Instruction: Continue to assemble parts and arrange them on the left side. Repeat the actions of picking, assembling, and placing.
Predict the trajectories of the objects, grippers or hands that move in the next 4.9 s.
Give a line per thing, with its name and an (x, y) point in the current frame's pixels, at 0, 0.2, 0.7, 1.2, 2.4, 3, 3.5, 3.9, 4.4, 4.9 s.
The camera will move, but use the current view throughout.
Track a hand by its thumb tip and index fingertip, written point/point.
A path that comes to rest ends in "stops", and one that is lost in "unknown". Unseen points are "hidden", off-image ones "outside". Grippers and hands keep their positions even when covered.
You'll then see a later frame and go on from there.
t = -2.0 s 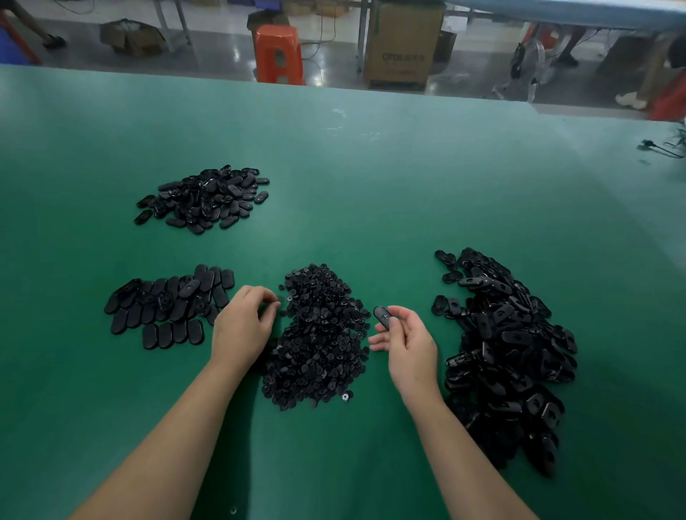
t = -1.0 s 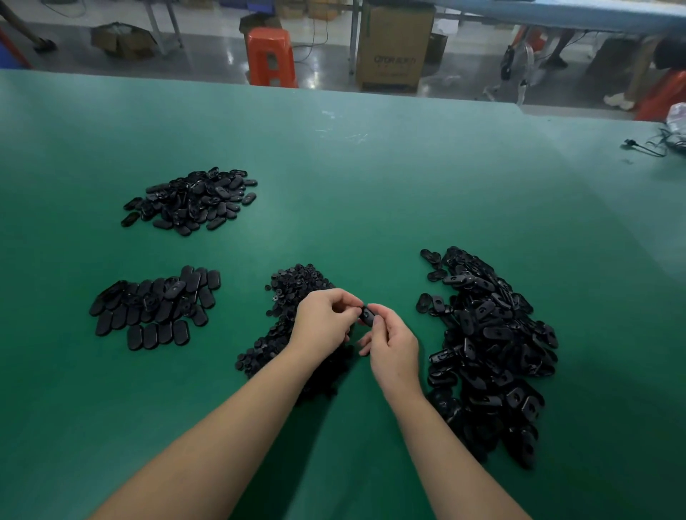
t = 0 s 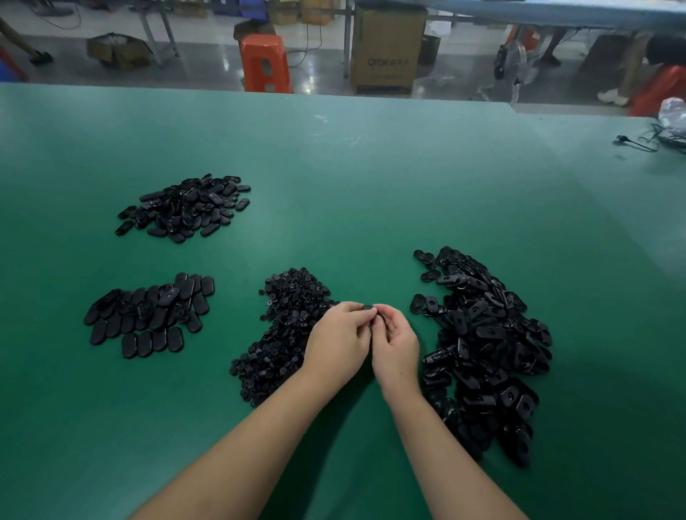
black oval plastic shell: (369, 309) (374, 315) (371, 316) (372, 319) (187, 306) hidden hidden hidden hidden hidden
black oval plastic shell: (418, 305) (418, 305) (418, 305) (418, 305) (418, 305) (418, 305) (418, 305) (410, 305) (399, 307) (387, 310)
left hand: (365, 319)/(376, 309) (362, 319)/(369, 316) (360, 317)/(364, 318) (364, 321)/(360, 321) (199, 300)/(197, 301) (244, 305)/(255, 289) (257, 308)/(258, 308) (251, 306)/(248, 298) (251, 306)/(251, 305) (251, 305)/(251, 305)
right hand: (378, 320)/(372, 309) (376, 321)/(368, 313) (375, 321)/(366, 316) (372, 324)/(364, 317) (367, 314)/(362, 312) (362, 318)/(358, 317) (357, 323)/(352, 322) (412, 292)/(423, 287) (410, 300)/(411, 299) (388, 308)/(388, 303)

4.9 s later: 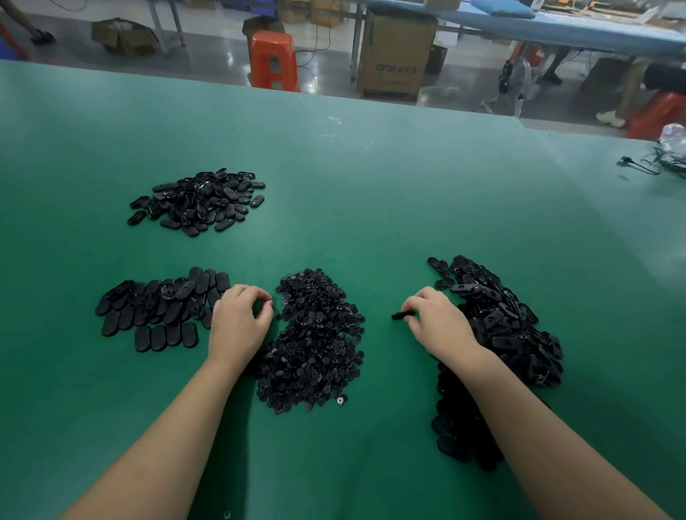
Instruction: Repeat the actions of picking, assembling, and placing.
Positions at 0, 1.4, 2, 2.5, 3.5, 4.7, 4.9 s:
black oval plastic shell: (403, 315) (387, 324) (394, 318) (399, 320) (397, 324) (397, 325) (390, 327)
left hand: (268, 304)/(268, 304) (267, 300)/(270, 294) (368, 308)/(375, 305) (382, 316)/(388, 318) (387, 324)/(386, 325) (384, 323)/(389, 321) (382, 328)/(382, 319)
right hand: (404, 314)/(403, 308) (387, 325)/(382, 324) (402, 323)/(396, 318) (402, 323)/(392, 321) (396, 326)/(386, 318) (395, 327)/(389, 320) (397, 325)/(393, 318)

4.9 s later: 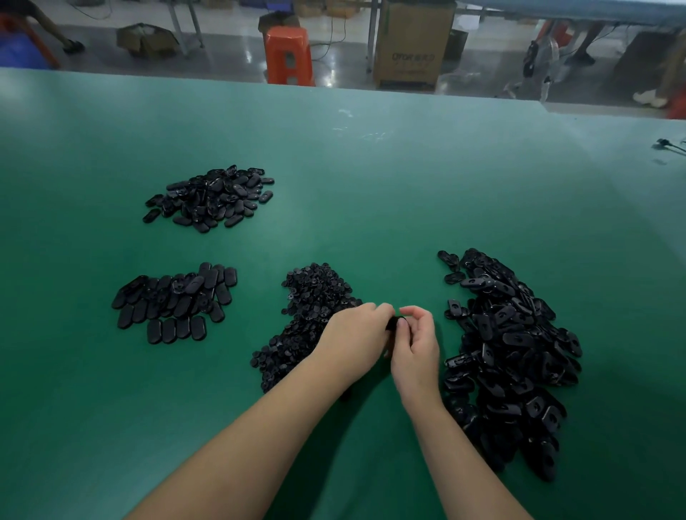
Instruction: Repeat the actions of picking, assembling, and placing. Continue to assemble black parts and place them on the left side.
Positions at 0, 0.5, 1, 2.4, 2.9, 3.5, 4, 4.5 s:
black oval plastic shell: (393, 323) (260, 289) (218, 294) (166, 308) stops
black oval plastic shell: (454, 310) (454, 310) (454, 310) (444, 307) (423, 303) (394, 313) stops
left hand: (386, 324)/(387, 314) (261, 294)/(253, 280) (218, 300)/(215, 285) (283, 311)/(288, 298) (283, 305)/(286, 309) (287, 303)/(289, 304) (327, 283)/(332, 280) (373, 306)/(373, 303)
right hand: (402, 320)/(397, 313) (397, 319)/(387, 320) (394, 321)/(384, 322) (441, 310)/(448, 302) (425, 292)/(421, 289) (403, 318)/(397, 308) stops

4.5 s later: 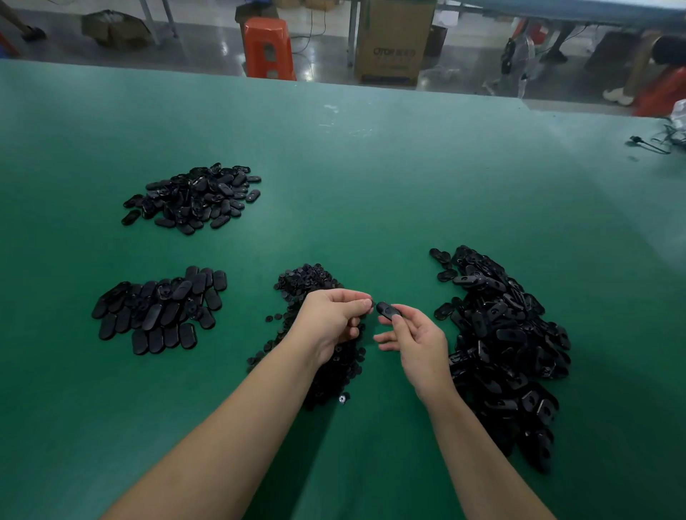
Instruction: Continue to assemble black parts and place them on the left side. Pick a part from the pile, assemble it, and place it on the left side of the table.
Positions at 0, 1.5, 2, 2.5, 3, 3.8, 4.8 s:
black oval plastic shell: (389, 312) (399, 313) (400, 315) (403, 314) (395, 317) (142, 321) hidden
black oval plastic shell: (443, 311) (443, 311) (443, 311) (443, 311) (443, 311) (443, 311) (428, 317)
left hand: (370, 307)/(369, 305) (395, 318)/(390, 318) (388, 317)/(388, 320) (384, 309)/(390, 316) (384, 314)/(389, 307) (158, 312)/(142, 315) (269, 315)/(273, 312)
right hand: (396, 318)/(389, 308) (401, 318)/(396, 315) (400, 320)/(393, 316) (400, 318)/(395, 312) (404, 316)/(395, 315) (396, 312)/(386, 315) (430, 321)/(429, 322)

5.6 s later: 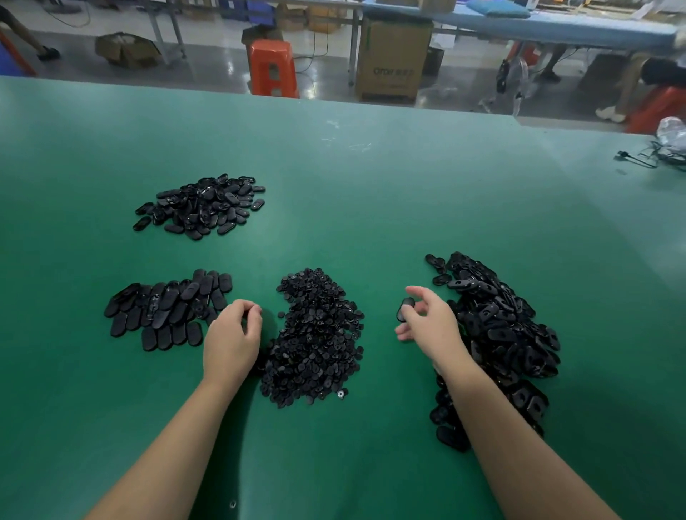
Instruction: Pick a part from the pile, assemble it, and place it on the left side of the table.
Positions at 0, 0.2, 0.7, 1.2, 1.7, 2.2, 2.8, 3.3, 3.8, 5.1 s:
black oval plastic shell: (405, 310) (395, 311) (403, 304) (395, 308) (396, 314) (384, 315) (393, 314) (392, 313) (391, 313) (402, 314)
left hand: (255, 308)/(259, 316) (259, 310)/(262, 315) (256, 312)/(260, 308) (257, 314)/(264, 309) (259, 319)/(264, 313) (301, 302)/(303, 295) (379, 312)/(386, 313) (381, 308)/(383, 312) (388, 309)/(385, 305) (391, 313)/(393, 313)
right hand: (408, 306)/(405, 290) (399, 313)/(395, 305) (405, 308)/(406, 307) (399, 308)/(389, 313) (393, 316)/(396, 297) (393, 315)/(386, 307) (402, 313)/(393, 312) (400, 313)/(394, 315) (403, 313)/(396, 314) (402, 317)/(399, 310)

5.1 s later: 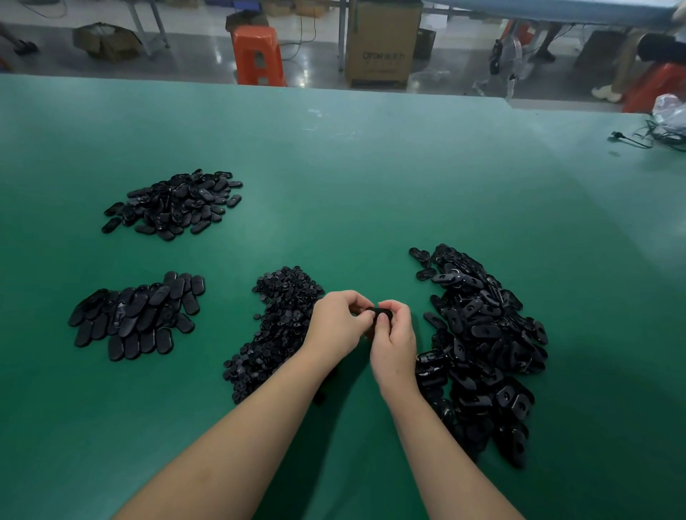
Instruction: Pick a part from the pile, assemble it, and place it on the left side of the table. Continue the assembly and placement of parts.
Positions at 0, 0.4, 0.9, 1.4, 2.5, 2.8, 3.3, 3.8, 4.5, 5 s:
black oval plastic shell: (381, 313) (376, 312) (375, 313) (295, 290) hidden hidden hidden hidden hidden hidden
black oval plastic shell: (434, 321) (434, 321) (434, 321) (434, 321) (434, 321) (424, 322) (408, 325) (393, 327) (378, 313) (367, 312)
left hand: (369, 312)/(371, 312) (366, 310)/(368, 310) (358, 308)/(363, 308) (295, 291)/(294, 287) (248, 302)/(254, 299) (252, 302)/(257, 303) (254, 315)/(265, 305) (250, 308)/(257, 304) (247, 302)/(250, 304) (240, 300)/(247, 299)
right hand: (382, 316)/(378, 308) (378, 314)/(372, 310) (372, 315)/(370, 312) (372, 311)/(369, 305) (364, 320)/(360, 314) (374, 311)/(379, 308) (422, 324)/(408, 312) (396, 325)/(390, 308) (380, 318)/(381, 315) (373, 316)/(359, 304)

